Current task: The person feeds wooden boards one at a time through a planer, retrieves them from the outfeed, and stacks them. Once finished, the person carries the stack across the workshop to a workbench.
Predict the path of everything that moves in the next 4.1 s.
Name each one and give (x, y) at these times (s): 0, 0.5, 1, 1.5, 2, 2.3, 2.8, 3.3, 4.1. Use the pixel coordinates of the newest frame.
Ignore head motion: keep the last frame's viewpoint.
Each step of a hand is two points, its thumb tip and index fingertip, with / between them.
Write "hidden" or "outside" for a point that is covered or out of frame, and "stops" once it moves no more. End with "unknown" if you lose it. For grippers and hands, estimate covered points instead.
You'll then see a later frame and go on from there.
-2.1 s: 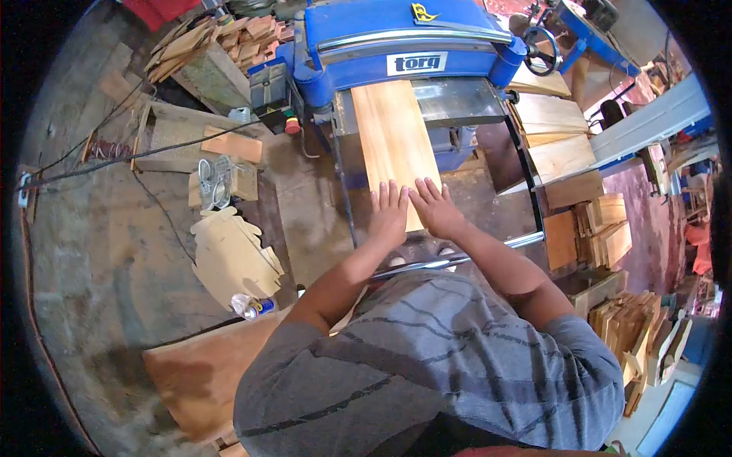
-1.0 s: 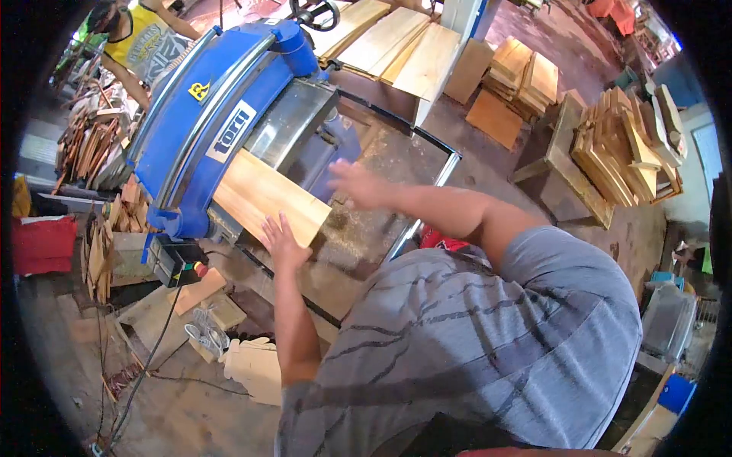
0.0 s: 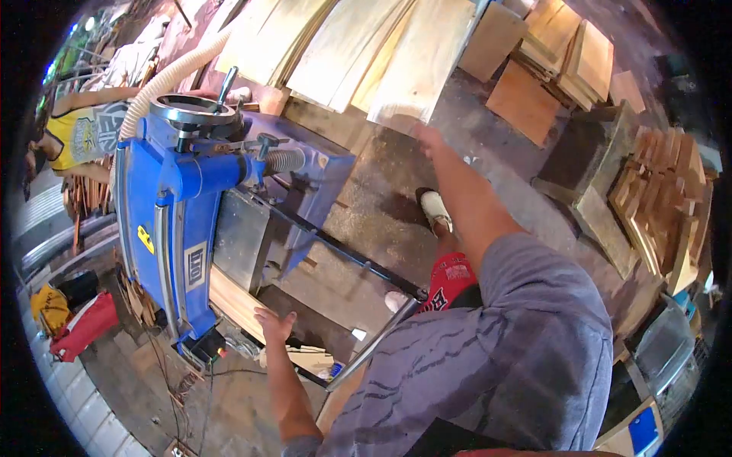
pale pinkish wooden board: (237, 302) (231, 300) (222, 314) (222, 314) (222, 314) (222, 314) (222, 314) hidden hidden
pale wooden board with dark knot: (423, 63) (421, 62) (404, 189) (256, 378) (324, 401) (339, 380) (300, 354) (270, 351) (259, 336)
left hand: (295, 314)/(254, 308) (284, 304)/(244, 300) (271, 304)/(258, 285) (253, 378)/(254, 373) (307, 423)/(310, 410) (330, 381)/(327, 369) (296, 354)/(296, 344) (336, 381)/(307, 372) (313, 364)/(289, 353)
right hand: (411, 126)/(416, 129) (425, 127)/(422, 124) (444, 329)/(441, 303) (374, 420)/(340, 423) (405, 405)/(379, 412) (410, 400)/(385, 409) (359, 390)/(338, 389) (331, 377)/(313, 372) (312, 358)/(293, 351)

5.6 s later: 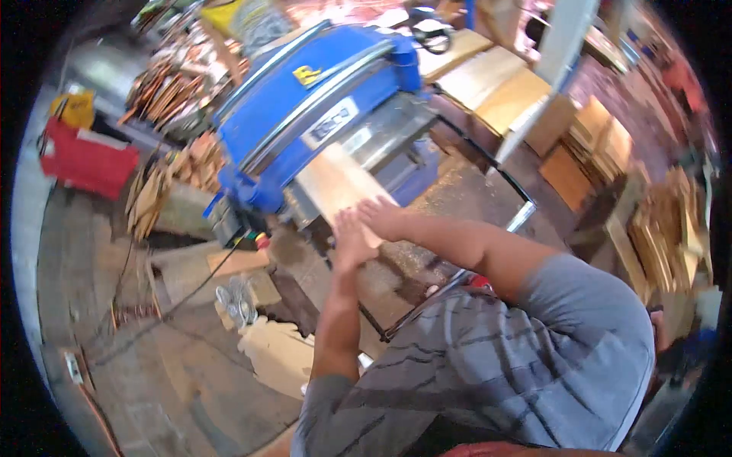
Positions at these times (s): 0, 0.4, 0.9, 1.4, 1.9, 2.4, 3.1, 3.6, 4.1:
pale wooden board with dark knot: (343, 192) (346, 189) (335, 169) (335, 169) (335, 169) (335, 169) (335, 169) (335, 169) hidden
yellowish wooden board: (512, 102) (512, 102) (512, 102) (515, 99) (515, 102) (522, 89) (518, 94) (433, 164) (473, 179)
left hand: (375, 250)/(350, 211) (368, 243)/(345, 204) (490, 127)/(485, 122) (480, 133)/(476, 135) (480, 132)/(477, 132) (484, 126)/(480, 129) (512, 117)/(516, 121) (449, 165)/(452, 149) (466, 204)/(479, 186)
right hand: (378, 229)/(358, 213) (457, 200)/(450, 182) (506, 142)/(503, 141) (491, 124)/(492, 138) (500, 130)/(500, 139) (519, 115)/(523, 122) (578, 196)/(573, 199) (539, 245)/(527, 219) (541, 232)/(523, 224)

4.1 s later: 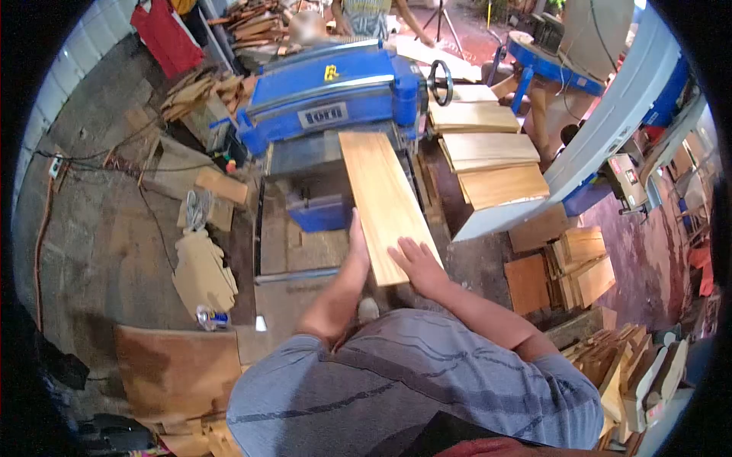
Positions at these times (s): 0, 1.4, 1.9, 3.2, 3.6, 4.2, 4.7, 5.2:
yellowish wooden board: (387, 203) (365, 167) (363, 159) (367, 150) (366, 146) (374, 132) stops
left hand: (357, 211)/(383, 208) (362, 223)/(359, 195) (363, 219)/(360, 182) (357, 186)/(356, 156) (356, 175)/(355, 156) (445, 186)/(442, 181) (436, 191)/(431, 189) (434, 192)/(430, 189)
right hand: (409, 271)/(391, 250) (369, 216)/(364, 199) (370, 203)/(365, 183) (402, 231)/(405, 207) (462, 270)/(475, 258) (466, 239)/(469, 239) (474, 206)/(472, 211) (477, 201)/(475, 204)

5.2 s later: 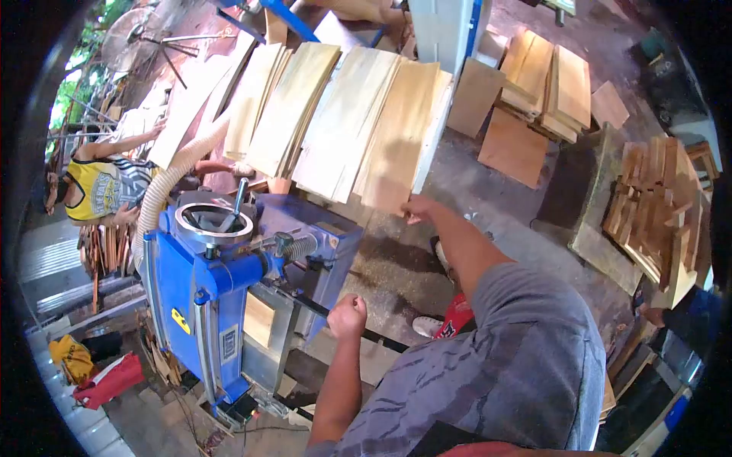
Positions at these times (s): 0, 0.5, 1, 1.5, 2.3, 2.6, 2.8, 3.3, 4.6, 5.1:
golden tan wooden board: (399, 137) (447, 213) (467, 365) (368, 410) (374, 432) (338, 439) (330, 434) (308, 426) (279, 392) (272, 388)
left hand: (360, 299)/(355, 299) (361, 302)/(353, 300) (430, 396)/(438, 369) (336, 406)/(353, 375) (359, 443)/(357, 432) (325, 415)/(330, 413) (312, 418)/(316, 416) (318, 439)/(324, 428) (323, 407)/(296, 400) (316, 403)/(287, 394)
right hand: (399, 209)/(400, 210) (459, 282)/(453, 279) (474, 426)/(473, 416) (458, 454)/(452, 444) (465, 440)/(459, 434) outside outside (357, 439)/(339, 437) (315, 403)/(299, 396) (311, 399)/(292, 392)

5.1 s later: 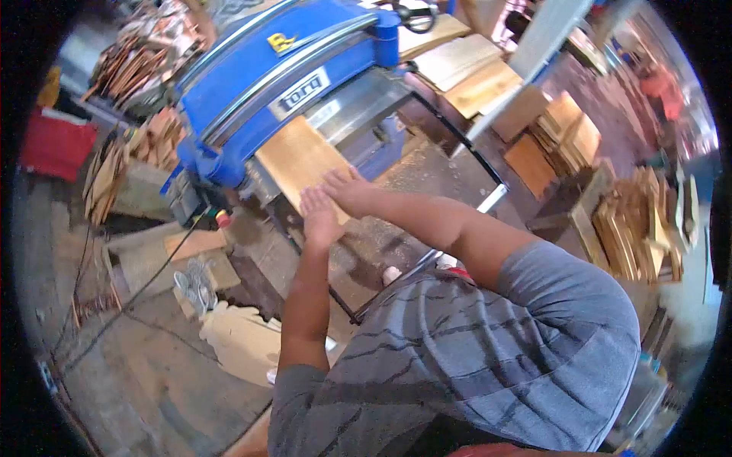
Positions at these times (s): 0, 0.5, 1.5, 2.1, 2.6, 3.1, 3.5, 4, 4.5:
golden tan wooden board: (304, 168) (310, 165) (294, 143) (294, 143) (294, 143) (294, 143) (294, 143) hidden hidden
yellow streaked wooden board with knot: (483, 88) (483, 88) (487, 87) (493, 88) (525, 107) (447, 122) (429, 168) (432, 168) (416, 151)
left hand: (340, 225)/(316, 187) (327, 215)/(306, 175) (458, 112)/(453, 112) (460, 109)/(453, 111) (476, 109)/(475, 115) (439, 136)/(439, 139) (422, 170)/(445, 144) (443, 212)/(441, 204) (463, 233)/(443, 202)
right hand: (348, 203)/(327, 185) (437, 190)/(434, 168) (462, 124)/(460, 127) (489, 119)/(487, 120) (556, 155)/(549, 153) (532, 244)/(524, 224) (508, 242)/(492, 224) (479, 225)/(461, 213) (458, 210)/(442, 191)

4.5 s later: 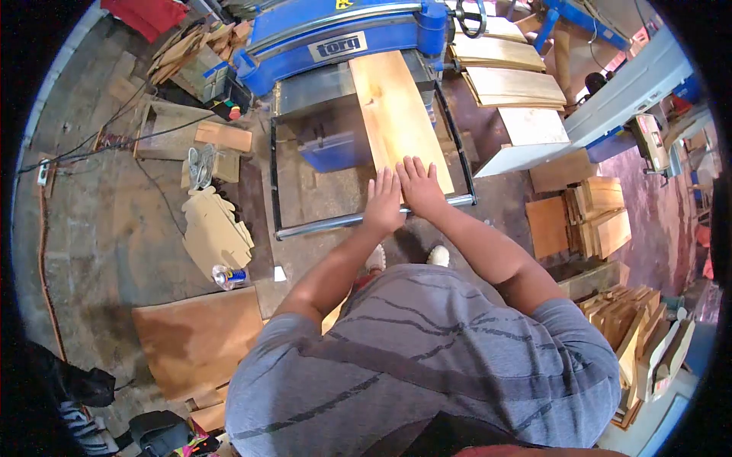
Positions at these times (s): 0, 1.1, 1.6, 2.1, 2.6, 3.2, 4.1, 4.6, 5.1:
yellow streaked wooden board with knot: (398, 123) (407, 144) (407, 149) (408, 134) (390, 114) (389, 82) (418, 69) (431, 55) (432, 52)
left hand: (402, 212)/(395, 173) (438, 193)/(427, 159) (399, 169)/(380, 144) (379, 144)/(399, 140) (385, 164)/(378, 148) (397, 159)/(398, 131) (402, 143)/(393, 101) (405, 122)/(399, 90) (406, 111)/(398, 78)
right hand: (408, 189)/(401, 164) (433, 224)/(428, 212) (432, 216)/(422, 210) (423, 212)/(411, 186) (416, 190)/(403, 167) (414, 152)/(404, 122) (450, 104)/(454, 89) (472, 87)/(476, 75) (471, 80)/(467, 69)

